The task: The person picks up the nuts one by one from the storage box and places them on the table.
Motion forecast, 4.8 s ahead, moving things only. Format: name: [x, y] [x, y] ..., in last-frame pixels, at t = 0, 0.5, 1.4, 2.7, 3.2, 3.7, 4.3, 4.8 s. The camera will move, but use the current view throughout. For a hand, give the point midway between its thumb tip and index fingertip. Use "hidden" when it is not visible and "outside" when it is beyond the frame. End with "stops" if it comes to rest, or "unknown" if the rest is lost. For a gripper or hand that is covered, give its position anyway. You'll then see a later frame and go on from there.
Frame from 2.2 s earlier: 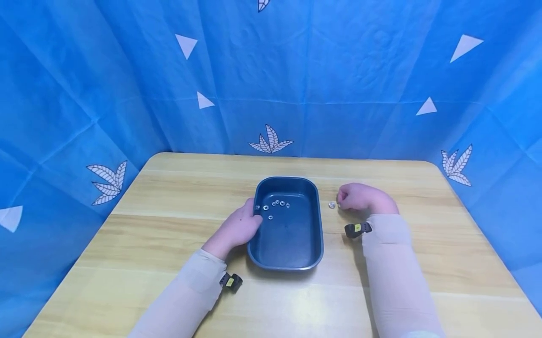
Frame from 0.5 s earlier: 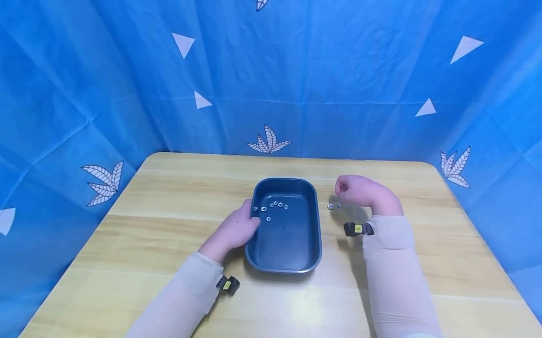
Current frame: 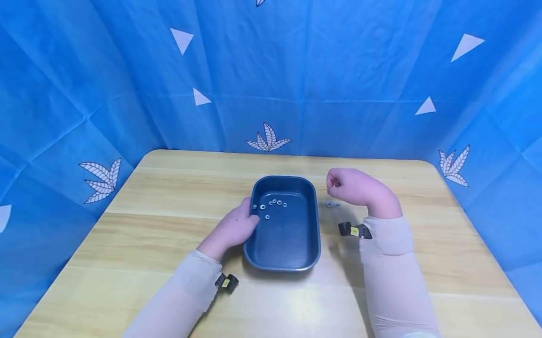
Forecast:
right hand: [329, 189] [318, 189] [282, 194] [264, 216] [264, 218] [265, 220] [269, 221] [272, 224]

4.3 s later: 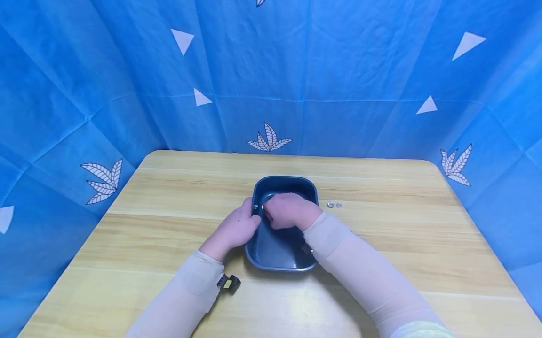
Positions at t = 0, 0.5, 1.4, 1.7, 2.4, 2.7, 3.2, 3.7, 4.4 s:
small silver hex nut: hidden hidden hidden hidden [277, 198] [280, 198] [294, 195] [319, 189] [341, 185]
right hand: [270, 221] [274, 224] [272, 216] [272, 211] [275, 199] [278, 198] [293, 196] [319, 189] [342, 187]

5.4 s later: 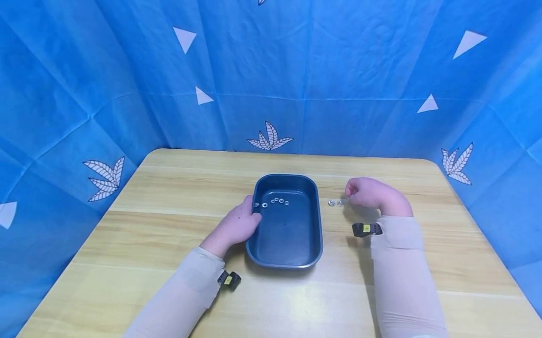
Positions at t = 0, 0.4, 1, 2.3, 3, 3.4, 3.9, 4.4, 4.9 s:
right hand: [348, 200] [347, 204] [345, 203] [346, 204] [344, 194] [342, 185] [339, 179] [325, 181] [315, 181]

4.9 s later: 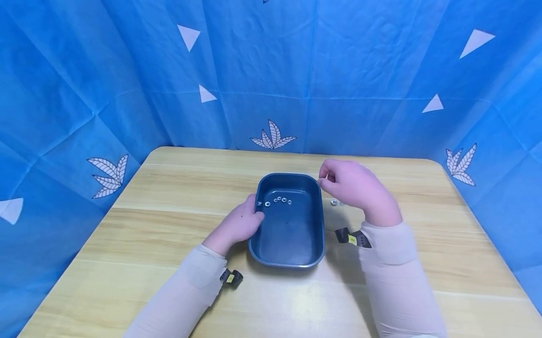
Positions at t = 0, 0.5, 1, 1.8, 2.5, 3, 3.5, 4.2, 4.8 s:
right hand: [318, 181] [295, 184] [276, 188] [265, 205] [267, 209] [267, 211] [269, 212] [274, 214] [276, 218]

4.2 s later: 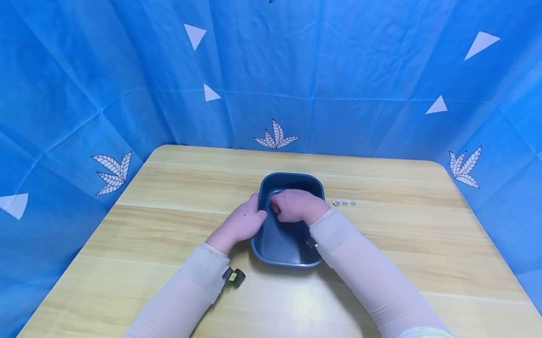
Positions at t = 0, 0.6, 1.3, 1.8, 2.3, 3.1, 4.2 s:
larger silver hex nut: hidden hidden [282, 205] [281, 198] [283, 196] [292, 189] [328, 179]
right hand: [276, 214] [278, 217] [280, 210] [278, 200] [281, 197] [291, 191] [328, 180]

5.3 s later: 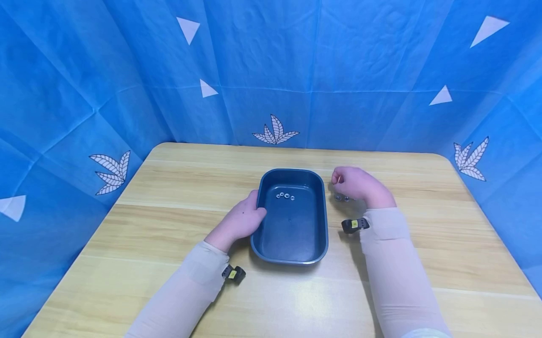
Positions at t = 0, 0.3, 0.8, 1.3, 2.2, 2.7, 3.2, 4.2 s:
right hand: [332, 186] [332, 189] [332, 190] [332, 187] [331, 175] [324, 174] [304, 178] [283, 189]

